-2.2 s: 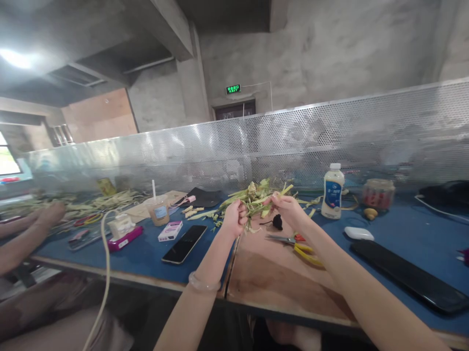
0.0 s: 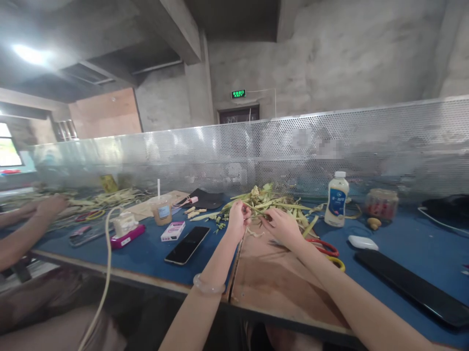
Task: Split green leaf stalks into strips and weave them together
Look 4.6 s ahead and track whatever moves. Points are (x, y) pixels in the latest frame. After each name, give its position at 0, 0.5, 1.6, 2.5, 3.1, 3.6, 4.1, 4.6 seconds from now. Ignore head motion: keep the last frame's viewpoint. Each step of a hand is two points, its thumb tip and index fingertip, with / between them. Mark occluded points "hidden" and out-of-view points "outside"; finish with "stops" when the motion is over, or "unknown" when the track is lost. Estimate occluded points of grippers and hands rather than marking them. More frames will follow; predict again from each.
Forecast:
woven green leaf strips: (256, 212) (256, 212) (266, 209) (265, 216) (265, 222) (271, 239) (272, 246) (273, 249)
left hand: (245, 200)/(244, 207) (244, 205)/(242, 208) (260, 216)/(263, 217) (262, 208)/(260, 219) (263, 213)/(263, 215) (262, 231)/(265, 236) (263, 236)/(266, 238) (266, 238)/(269, 241)
right hand: (263, 218)/(263, 217) (262, 220)/(262, 217) (268, 216)/(268, 217) (263, 221)/(259, 216) (265, 222)/(265, 224) (274, 241)/(270, 234) (280, 253)/(280, 255) (283, 262)/(282, 265)

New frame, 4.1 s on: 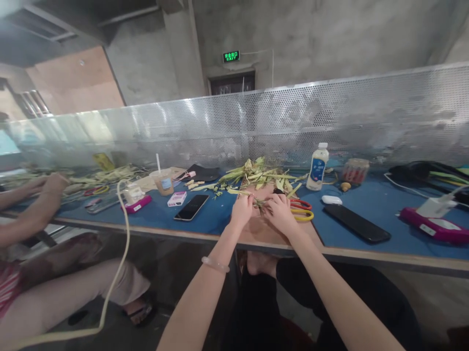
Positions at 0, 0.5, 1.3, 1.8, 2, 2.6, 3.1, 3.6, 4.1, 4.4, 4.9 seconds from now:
woven green leaf strips: (259, 203) (259, 205) (260, 202) (262, 200) (259, 200) (257, 202) (258, 204) (264, 204) (270, 205) (265, 204) (258, 206)
left hand: (252, 196)/(254, 198) (254, 197)/(256, 200) (250, 195)/(252, 198) (249, 192)/(251, 200) (247, 193)/(248, 200) (241, 196)/(244, 206) (252, 198)/(251, 202) (257, 207)/(256, 200) (258, 206)/(256, 199) (262, 207)/(262, 202) (256, 201)/(256, 208)
right hand: (264, 207)/(264, 209) (266, 212)/(265, 214) (267, 207)/(264, 209) (270, 203)/(270, 207) (269, 205)/(265, 207) (271, 207)/(267, 207) (267, 205)/(262, 205) (274, 203)/(270, 206) (281, 205)/(274, 203) (273, 205)/(267, 205) (265, 206)/(263, 199)

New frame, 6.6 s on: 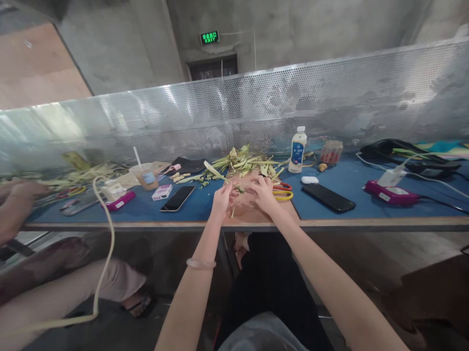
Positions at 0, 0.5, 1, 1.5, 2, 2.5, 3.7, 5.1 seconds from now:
left hand: (231, 183)/(237, 185) (223, 181)/(233, 186) (230, 188)/(228, 186) (232, 190)/(228, 187) (228, 190)/(224, 188) (225, 189)/(220, 188) (234, 192)/(235, 199) (233, 193)/(236, 203)
right hand: (252, 190)/(245, 189) (249, 185)/(250, 188) (241, 197)/(240, 201) (246, 206)/(248, 210) (247, 207)/(251, 211) (248, 210)/(254, 212) (248, 198)/(243, 196) (249, 196)/(242, 192)

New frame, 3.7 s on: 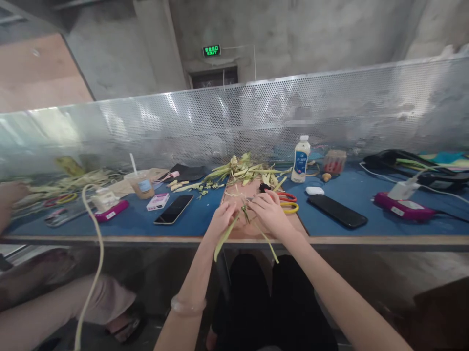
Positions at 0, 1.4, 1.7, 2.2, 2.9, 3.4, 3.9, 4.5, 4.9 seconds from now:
woven green leaf strips: (244, 208) (238, 211) (236, 210) (239, 211) (240, 206) (239, 202) (237, 209) (235, 213) (236, 213)
left hand: (237, 204)/(238, 211) (237, 205)/(239, 216) (235, 204)/(237, 214) (231, 203)/(232, 211) (231, 202)/(236, 199) (233, 210)/(236, 200) (230, 206)/(237, 209) (236, 208)/(240, 213) (235, 206)/(236, 212)
right hand: (253, 210)/(247, 207) (253, 208)/(245, 203) (248, 218)/(244, 211) (251, 219)/(247, 217) (253, 211)/(246, 206) (247, 222)/(250, 219) (251, 234)/(251, 243) (246, 239)/(241, 247) (256, 225)/(249, 232)

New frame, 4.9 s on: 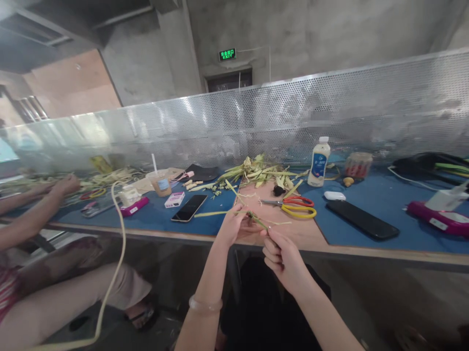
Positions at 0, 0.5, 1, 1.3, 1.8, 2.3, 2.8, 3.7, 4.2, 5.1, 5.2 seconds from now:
woven green leaf strips: (251, 215) (254, 211) (251, 212) (253, 216) (244, 216) (240, 216) (237, 218) (245, 215) (243, 219) (243, 222) (244, 224)
left hand: (249, 208)/(250, 214) (251, 209)/(256, 209) (251, 214)/(255, 207) (253, 216)/(254, 215) (245, 213)/(250, 212) (241, 205)/(246, 216) (237, 203)/(242, 213) (245, 210)/(248, 203) (240, 207)/(249, 208) (247, 213)/(243, 219) (246, 212)/(243, 219)
right hand: (272, 229)/(263, 236) (266, 231)/(259, 238) (260, 234)/(254, 242) (259, 228)/(257, 230) (251, 228)/(245, 226) (246, 229)/(241, 223) (246, 233)/(241, 234) (254, 219)/(250, 219) (252, 224)/(248, 220) (243, 231)/(236, 229) (243, 232)/(235, 232)

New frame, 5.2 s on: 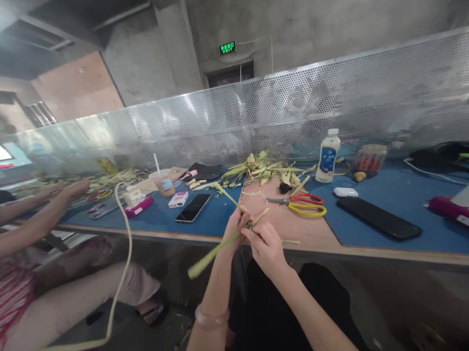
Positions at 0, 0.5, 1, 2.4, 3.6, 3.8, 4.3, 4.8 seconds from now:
woven green leaf strips: (249, 224) (243, 222) (244, 219) (243, 226) (271, 206) (270, 210) (267, 216) (262, 216)
left hand: (251, 212)/(248, 219) (243, 209)/(244, 218) (244, 208)/(249, 214) (244, 208)/(257, 210) (263, 221)/(265, 226) (267, 229)/(266, 231) (265, 219)/(260, 221) (263, 218)/(260, 219)
right hand: (249, 234)/(240, 233) (258, 224)/(249, 217) (253, 231)/(255, 232) (257, 231)/(255, 225) (275, 211)/(273, 210) (273, 211)/(272, 214) (269, 215)/(270, 220) (269, 221)/(266, 216)

